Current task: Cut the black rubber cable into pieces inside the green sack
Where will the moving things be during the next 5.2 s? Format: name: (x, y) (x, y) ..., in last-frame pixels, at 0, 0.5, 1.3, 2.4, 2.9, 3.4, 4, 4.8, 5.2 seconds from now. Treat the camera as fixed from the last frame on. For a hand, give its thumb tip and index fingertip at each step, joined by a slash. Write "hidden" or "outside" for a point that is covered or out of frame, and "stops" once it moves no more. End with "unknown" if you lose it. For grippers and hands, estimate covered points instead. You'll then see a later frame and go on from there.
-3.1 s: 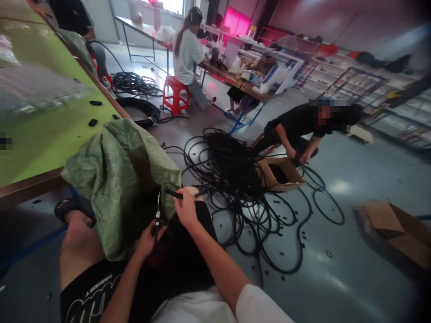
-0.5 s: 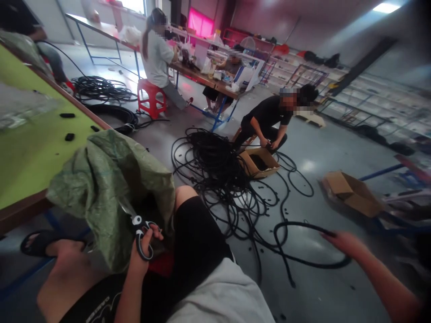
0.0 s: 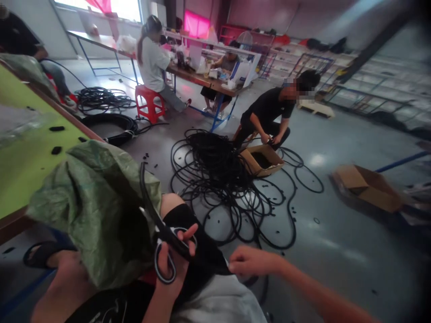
black and white scissors: (160, 242) (136, 229) (143, 255) (115, 243) (115, 237) (116, 230) (123, 242) (126, 242) (127, 237)
black rubber cable: (183, 249) (170, 253) (157, 205) (156, 191) (171, 195) (159, 199) (150, 208) (149, 217) (154, 215)
left hand: (169, 239)/(182, 239) (161, 234)/(161, 239) (160, 268)/(157, 263) (124, 251)/(114, 249) unknown

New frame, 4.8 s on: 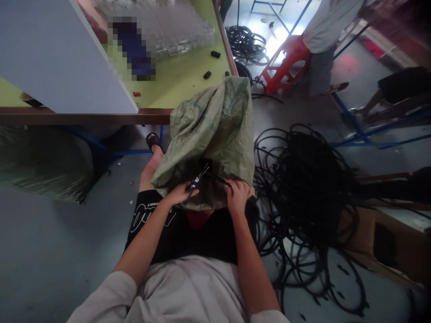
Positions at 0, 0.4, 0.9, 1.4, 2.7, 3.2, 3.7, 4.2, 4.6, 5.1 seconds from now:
right hand: (229, 186)/(227, 182) (228, 186)/(226, 181) (227, 187)/(225, 180) (227, 187)/(225, 181) (227, 185)/(227, 187) (227, 186)/(229, 184) (231, 184)/(228, 191) (230, 185)/(231, 185) stops

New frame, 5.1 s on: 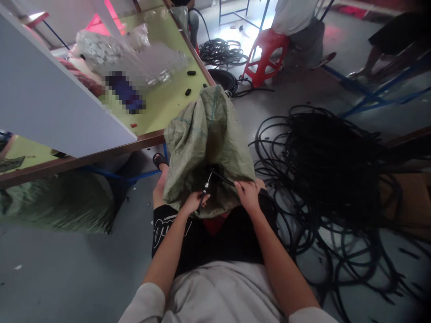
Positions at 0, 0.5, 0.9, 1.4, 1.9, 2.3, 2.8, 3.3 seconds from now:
black rubber cable: (230, 183) (230, 185) (230, 185) (229, 186) (229, 189) (225, 189) (226, 189) (230, 192)
left hand: (210, 195)/(207, 200) (211, 200)/(210, 202) (209, 198)/(208, 200) (210, 198)/(209, 204) (211, 199)/(209, 204) (210, 200)/(207, 202) stops
right hand: (236, 182)/(236, 185) (237, 186)/(240, 195) (234, 187)/(237, 193) (230, 189)/(234, 190) (233, 190)/(234, 196) (230, 191)/(230, 192) (229, 191)/(231, 195) (229, 193)/(232, 191)

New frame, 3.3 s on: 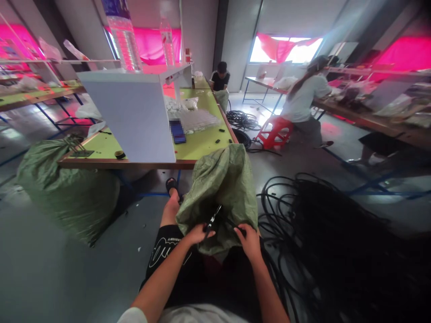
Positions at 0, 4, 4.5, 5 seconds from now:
black rubber cable: (237, 229) hidden hidden (236, 216)
left hand: (214, 231)/(210, 233) (200, 205)/(203, 204) (185, 177)/(187, 173) (217, 227)/(215, 215)

